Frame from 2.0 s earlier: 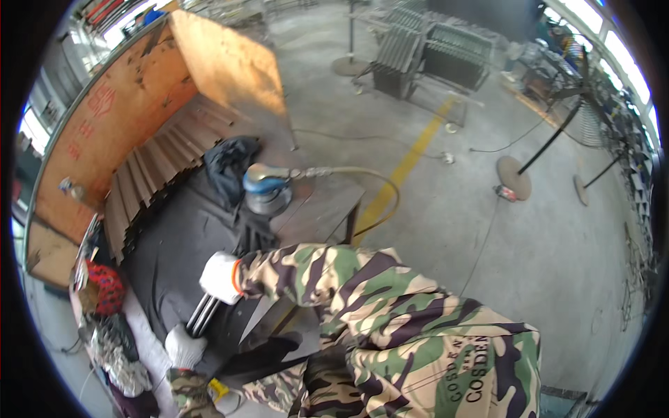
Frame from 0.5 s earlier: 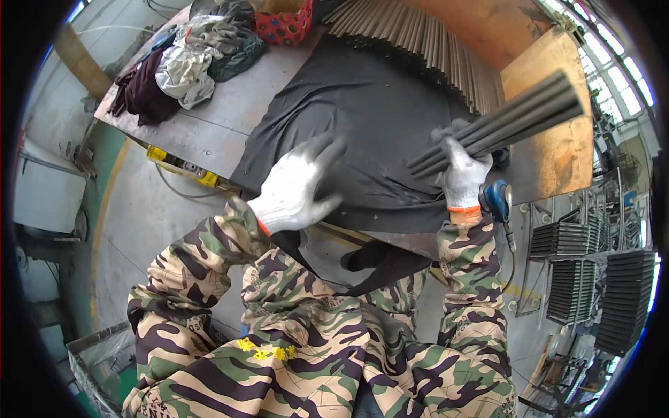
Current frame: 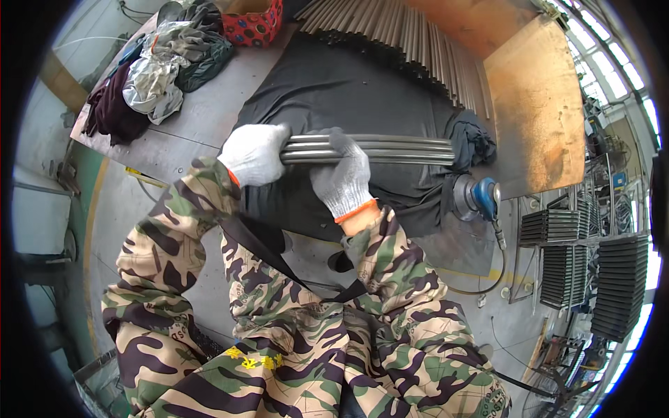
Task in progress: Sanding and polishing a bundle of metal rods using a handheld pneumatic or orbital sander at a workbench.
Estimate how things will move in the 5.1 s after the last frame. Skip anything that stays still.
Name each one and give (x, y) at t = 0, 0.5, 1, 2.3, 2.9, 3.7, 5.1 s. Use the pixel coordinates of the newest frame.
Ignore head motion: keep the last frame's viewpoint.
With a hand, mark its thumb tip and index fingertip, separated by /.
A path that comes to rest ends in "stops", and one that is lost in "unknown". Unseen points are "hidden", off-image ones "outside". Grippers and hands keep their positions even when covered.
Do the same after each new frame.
blue pneumatic orbital sander: (478, 198) (478, 198) (478, 198) (479, 173) (411, 157) (417, 160) (409, 145)
left hand: (279, 160)/(276, 146) (265, 146)/(273, 132) (307, 157)/(297, 101) (317, 142)/(302, 102) (326, 133)/(309, 99) (331, 126)/(317, 94) (330, 124)/(315, 97)
right hand: (332, 135)/(334, 129) (391, 149)/(401, 124) (387, 162)/(403, 128) (479, 173)/(485, 149) (406, 153)/(413, 133) (413, 154)/(418, 136) (405, 141)/(409, 119)

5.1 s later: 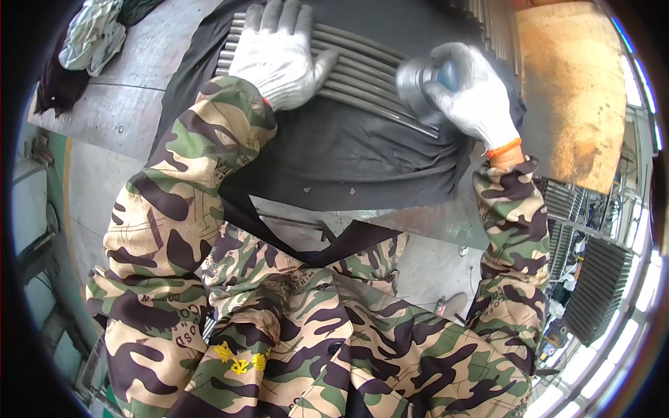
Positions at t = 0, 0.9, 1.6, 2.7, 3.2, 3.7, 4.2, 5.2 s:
bundle of metal rods: (340, 65) (374, 62) (351, 62) hidden hidden hidden (344, 58) (336, 74)
blue pneumatic orbital sander: (432, 84) (469, 58) (422, 75) (464, 72) (452, 52) (425, 76) (434, 93) (430, 75)
left hand: (328, 42)/(310, 6) (347, 27)/outside (344, 30)/outside unknown
right hand: (429, 78)/(437, 52) (458, 52)/(458, 32) (417, 71)/(420, 47) (463, 62)/(462, 38) (449, 56)/(446, 34) (416, 67)/(420, 43) (437, 82)/(446, 61) (427, 70)/(436, 47)

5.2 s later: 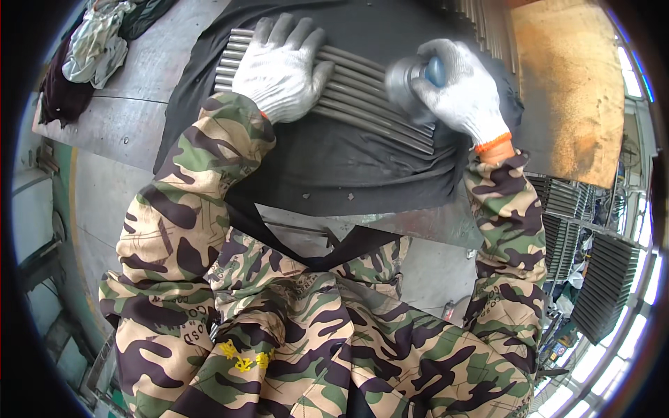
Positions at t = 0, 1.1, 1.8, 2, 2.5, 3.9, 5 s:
bundle of metal rods: (332, 86) (343, 83) (338, 83) (348, 82) (347, 84) (333, 79) (334, 89)
blue pneumatic orbital sander: (420, 82) (395, 90) (391, 89) (395, 97) (412, 88) (418, 111) (412, 107)
left hand: (327, 59)/(322, 28) (328, 49)/(307, 13) (335, 58)/(318, 23) (336, 44)/(316, 13) (342, 62)/(322, 21) (312, 56)/(303, 23) (318, 73)/(310, 39)
right hand: (417, 77)/(424, 55) (393, 82)/(398, 54) (393, 85)/(397, 60) (396, 87)/(400, 64) (413, 80)/(417, 57) (425, 96)/(434, 89) (412, 104)/(418, 87)

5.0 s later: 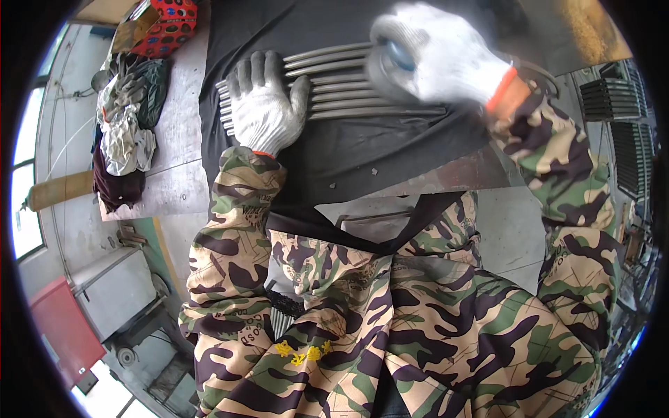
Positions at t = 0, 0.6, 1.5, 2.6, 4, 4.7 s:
bundle of metal rods: (329, 84) (332, 78) (328, 74) (332, 69) (336, 71) (334, 78)
blue pneumatic orbital sander: (397, 65) (387, 83) (396, 62) (372, 61) (390, 77) (405, 58)
left hand: (306, 78)/(281, 55) (315, 68)/(287, 47) (307, 64)/(281, 49) (307, 52)/(284, 40) (306, 53)/(282, 41) (304, 70)/(282, 54)
right hand: (395, 62)/(391, 42) (378, 70)/(381, 53) (393, 56)/(391, 38) (370, 53)/(369, 35) (385, 61)/(387, 46) (403, 53)/(396, 32)

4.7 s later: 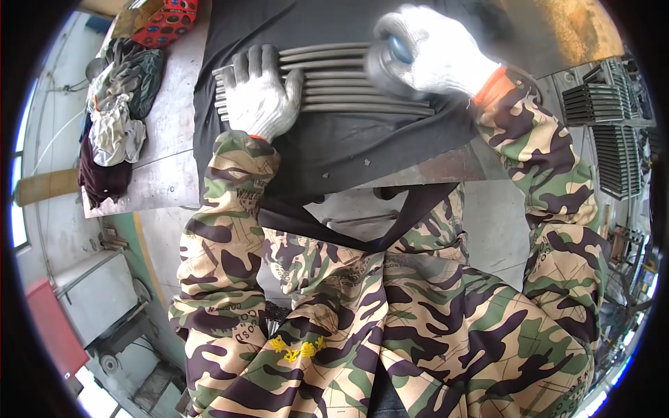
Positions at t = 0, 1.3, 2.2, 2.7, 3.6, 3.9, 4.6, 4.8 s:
bundle of metal rods: (324, 78) (334, 92) (328, 90) (328, 89) (324, 86) (330, 98) (325, 101) (322, 100)
blue pneumatic orbital sander: (395, 60) (384, 58) (362, 57) (359, 59) (345, 57) (349, 54) (382, 58) (384, 65)
left hand: (296, 69)/(275, 52) (308, 78)/(291, 47) (301, 73)/(281, 44) (302, 69)/(282, 43) (297, 54)/(278, 33) (300, 84)/(282, 58) (290, 82)/(265, 55) (283, 78)/(263, 55)
right hand: (393, 55)/(388, 35) (375, 51)/(368, 29) (355, 50)/(348, 30) (351, 53)/(346, 33) (338, 53)/(333, 33) (342, 47)/(339, 28) (380, 52)/(373, 31) (382, 56)/(377, 38)

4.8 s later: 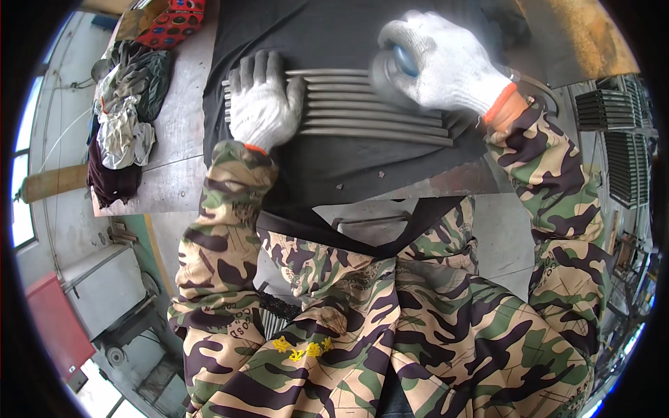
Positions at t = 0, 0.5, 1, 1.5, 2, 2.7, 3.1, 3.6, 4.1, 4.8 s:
blue pneumatic orbital sander: (400, 70) (408, 75) (416, 95) (407, 95) (415, 87) (416, 95) (399, 102) (371, 88) (354, 73) (375, 89)
left hand: (297, 80)/(275, 57) (301, 85)/(278, 60) (303, 68)/(283, 51) (295, 86)/(275, 66) (300, 86)/(277, 67) (298, 95)/(270, 67) (297, 89)/(275, 61) (301, 76)/(272, 55) (299, 79)/(276, 57) (292, 66)/(270, 45)
right hand: (398, 61)/(393, 41) (408, 69)/(402, 49) (412, 88)/(407, 68) (407, 88)/(398, 68) (413, 87)/(406, 63) (417, 90)/(408, 66) (397, 98)/(390, 79) (370, 84)/(353, 58) (355, 76)/(340, 50) (372, 84)/(362, 60)

